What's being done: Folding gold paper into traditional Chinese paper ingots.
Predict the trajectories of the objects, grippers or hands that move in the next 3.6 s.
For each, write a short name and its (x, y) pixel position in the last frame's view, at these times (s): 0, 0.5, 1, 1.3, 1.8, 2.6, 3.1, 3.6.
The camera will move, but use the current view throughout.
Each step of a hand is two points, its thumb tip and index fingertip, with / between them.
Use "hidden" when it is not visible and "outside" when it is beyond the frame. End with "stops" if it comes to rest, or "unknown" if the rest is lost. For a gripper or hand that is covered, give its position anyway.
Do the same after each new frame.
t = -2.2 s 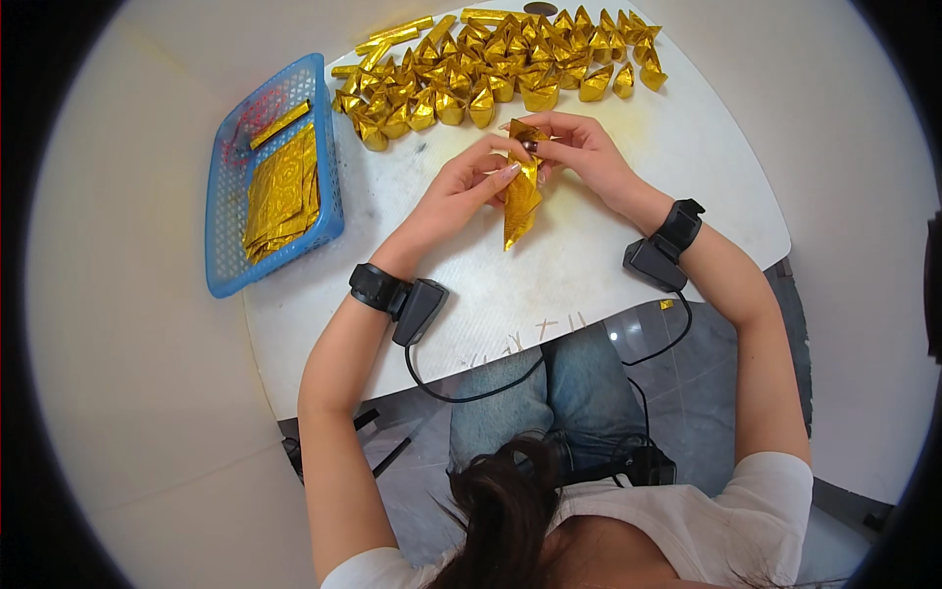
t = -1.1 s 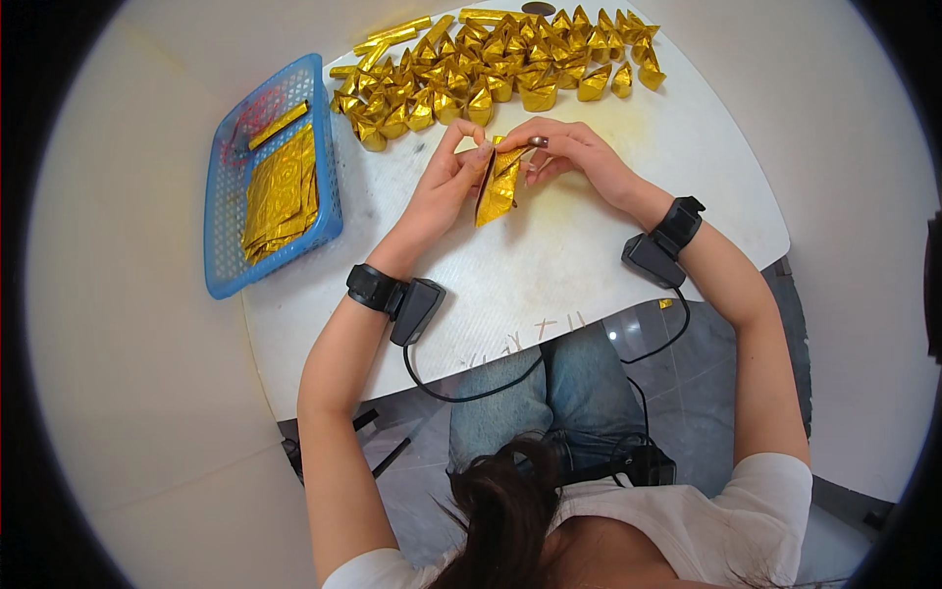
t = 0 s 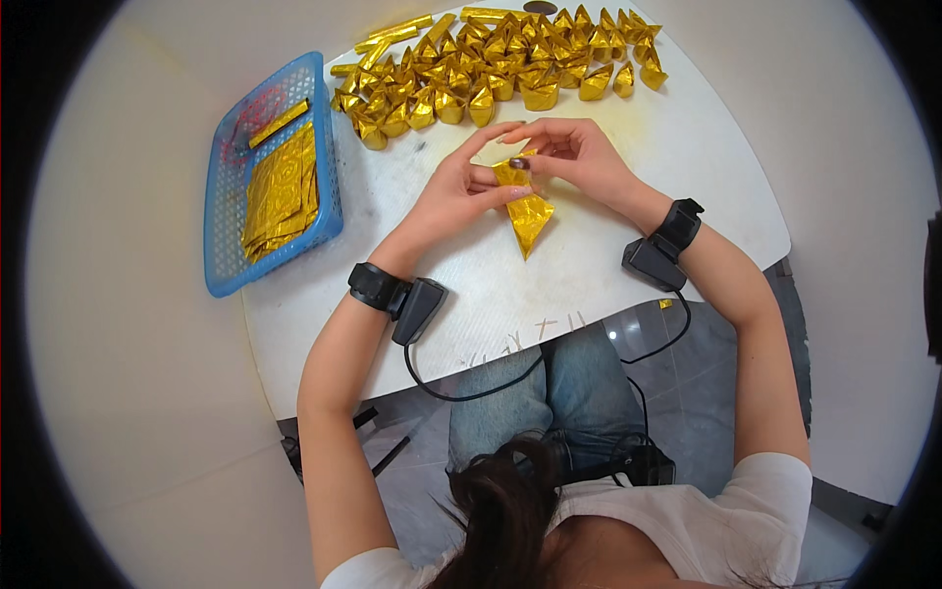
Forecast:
folded gold paper ingot: (523, 202) (481, 137) (509, 144) (519, 151) (522, 162) (520, 152) (517, 157) (519, 160)
left hand: (523, 195)/(516, 128) (467, 133)/(462, 115) (488, 157)/(492, 140) (497, 165)/(504, 152) (504, 174)/(515, 154) (512, 173)/(510, 135) (501, 169)/(506, 141) (506, 164)/(509, 138)
right hand: (532, 167)/(508, 143) (523, 168)/(507, 138) (541, 130)/(526, 131) (538, 124)/(526, 144) (534, 137)/(512, 163) (529, 135)/(515, 146) (527, 140)/(516, 144) (524, 145)/(521, 161)

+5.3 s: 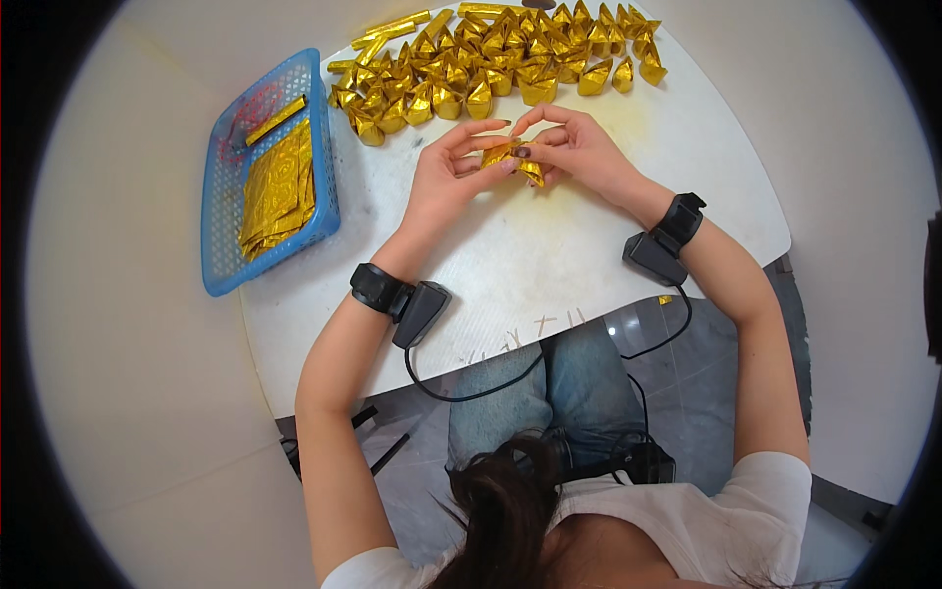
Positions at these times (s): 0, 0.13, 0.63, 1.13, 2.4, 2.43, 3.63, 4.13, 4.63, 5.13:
folded gold paper ingot: (515, 162) (516, 163) (523, 165) (527, 170) (534, 177) (534, 179) (518, 173) (521, 172) (517, 156) (518, 157)
left hand: (515, 167)/(506, 128) (518, 170)/(511, 132) (511, 163)/(513, 144) (516, 170)/(507, 149) (517, 187)/(515, 170) (516, 188)/(515, 170) (498, 150)/(507, 160) (493, 153)/(501, 163) (489, 139)/(502, 144) (488, 144)/(500, 143)
right hand: (524, 152)/(517, 138) (523, 152)/(519, 143) (527, 145)/(525, 139) (529, 152)/(520, 142) (528, 159)/(516, 165) (527, 160)/(515, 167) (518, 170)/(497, 160) (526, 155)/(511, 161) (534, 133)/(509, 142) (521, 144)/(506, 147)

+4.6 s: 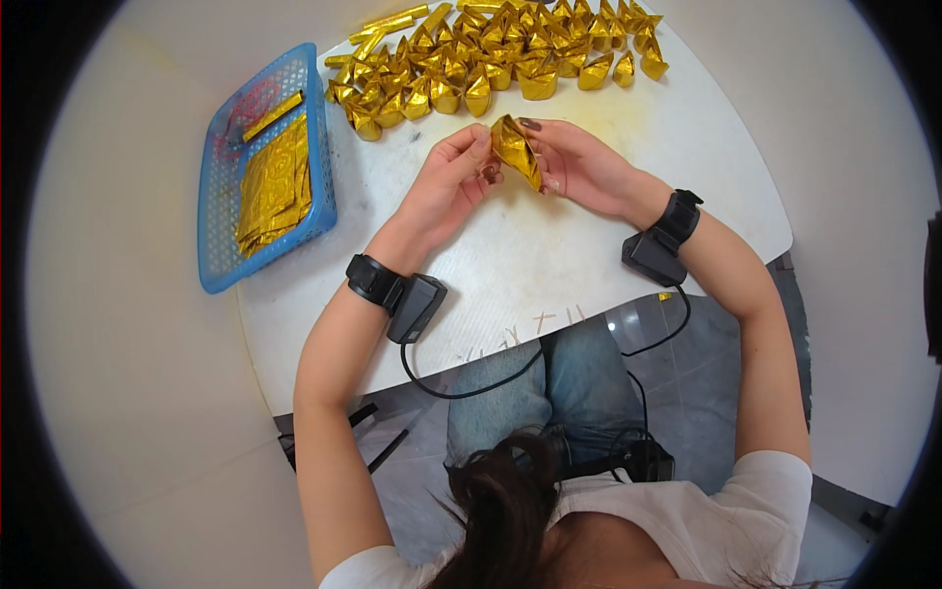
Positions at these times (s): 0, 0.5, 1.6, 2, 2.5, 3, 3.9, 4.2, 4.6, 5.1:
right hand: (532, 126)/(508, 136) (520, 138)/(504, 141) (533, 150)/(507, 134) (527, 153)/(511, 139) (528, 155)/(514, 140) (531, 140)/(522, 136) (529, 128)/(521, 133) (529, 131)/(519, 134) (531, 138)/(517, 134) (535, 146)/(509, 129)

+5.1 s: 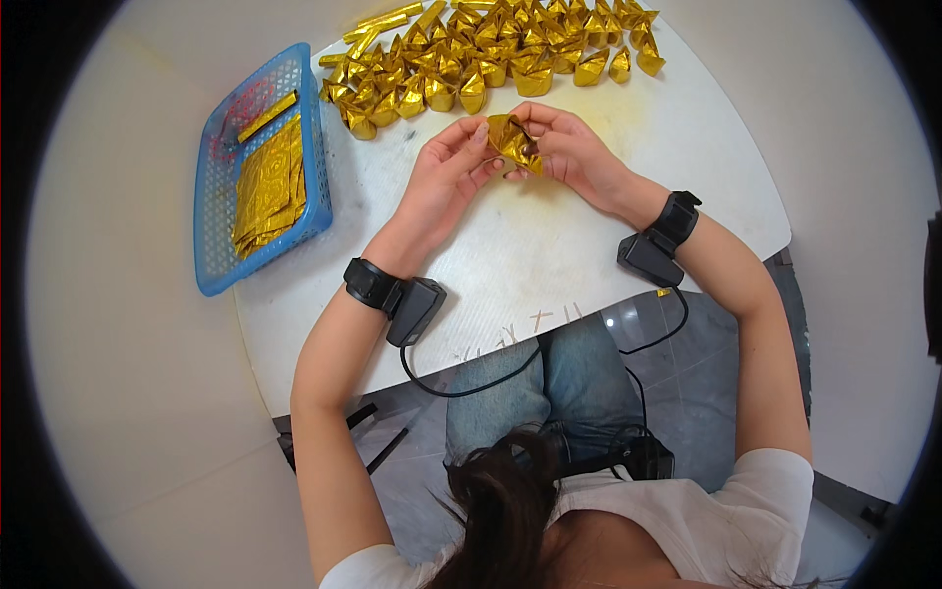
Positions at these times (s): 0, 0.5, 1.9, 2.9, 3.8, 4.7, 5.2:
folded gold paper ingot: (514, 143) (515, 145) (490, 117) (507, 97) stops
gold paper sheet with tan back: (269, 184) (269, 184) (269, 184) (269, 184) (269, 184) (277, 162) (237, 171)
left hand: (481, 131)/(495, 124) (484, 137)/(499, 131) (455, 120)/(469, 114) (443, 118)/(458, 119) (396, 83)/(398, 66) (301, 194)/(286, 183) (242, 170)/(222, 193)
right hand: (532, 144)/(505, 127) (526, 134)/(508, 137) (526, 141)/(521, 109) (536, 137)/(524, 128) (540, 118)/(529, 117) unknown

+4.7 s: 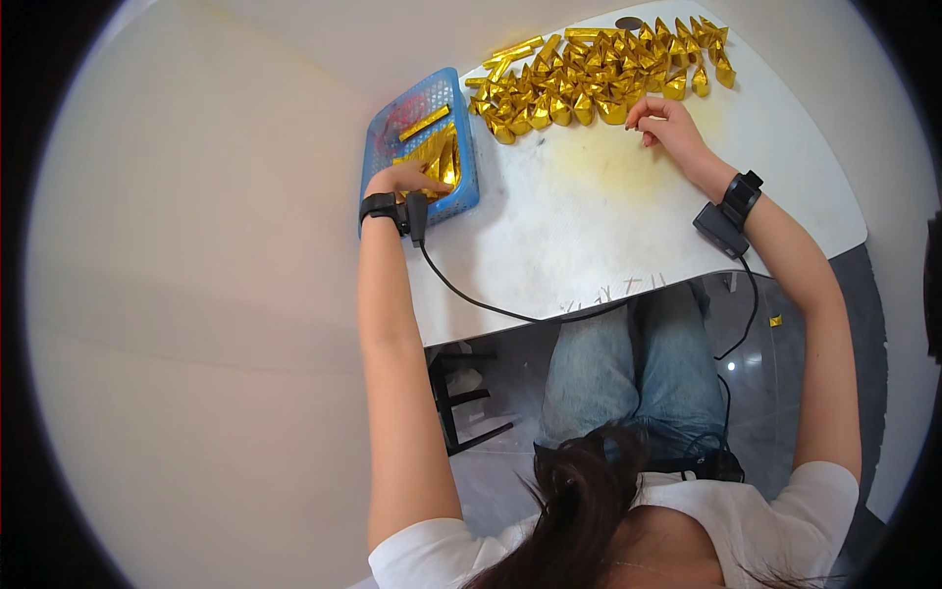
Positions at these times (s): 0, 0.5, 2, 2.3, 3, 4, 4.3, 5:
gold paper sheet with tan back: (431, 158) (396, 161) (611, 146) (613, 162) (602, 144) (601, 123) stops
left hand: (451, 184)/(437, 177) (401, 160)/(381, 178) (572, 125)/(576, 154) (582, 140)/(587, 154) (558, 126)/(567, 125) (566, 136)/(565, 125) (565, 137)/(565, 126) (517, 116)/(518, 110)

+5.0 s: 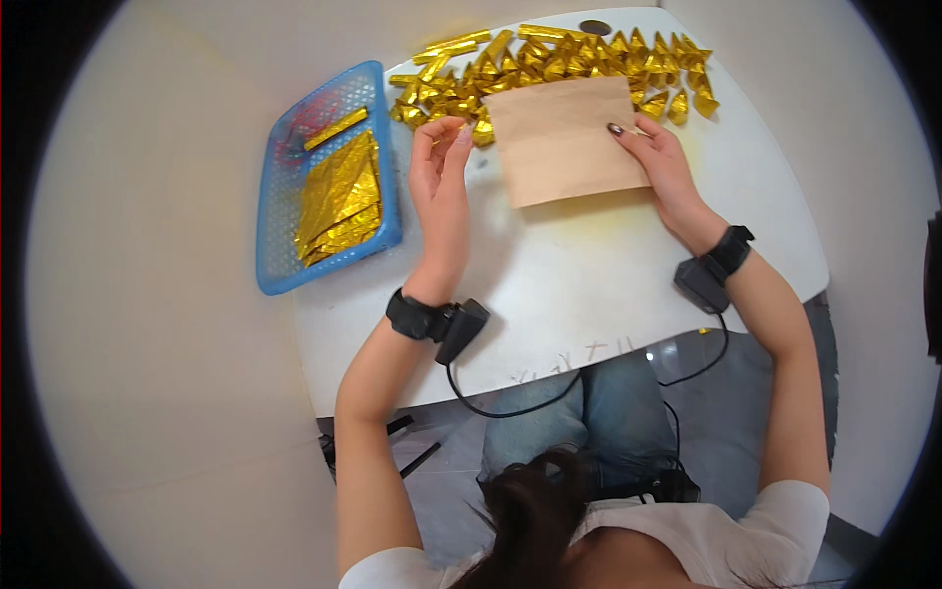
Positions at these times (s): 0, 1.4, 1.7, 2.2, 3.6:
gold paper sheet with tan back: (568, 141) (574, 156) (576, 162) (571, 156) (577, 137)
left hand: (468, 132)/(468, 122) (715, 378)/(690, 395) (705, 428)/(662, 436) (738, 470)/(686, 476) (540, 149)/(512, 148)

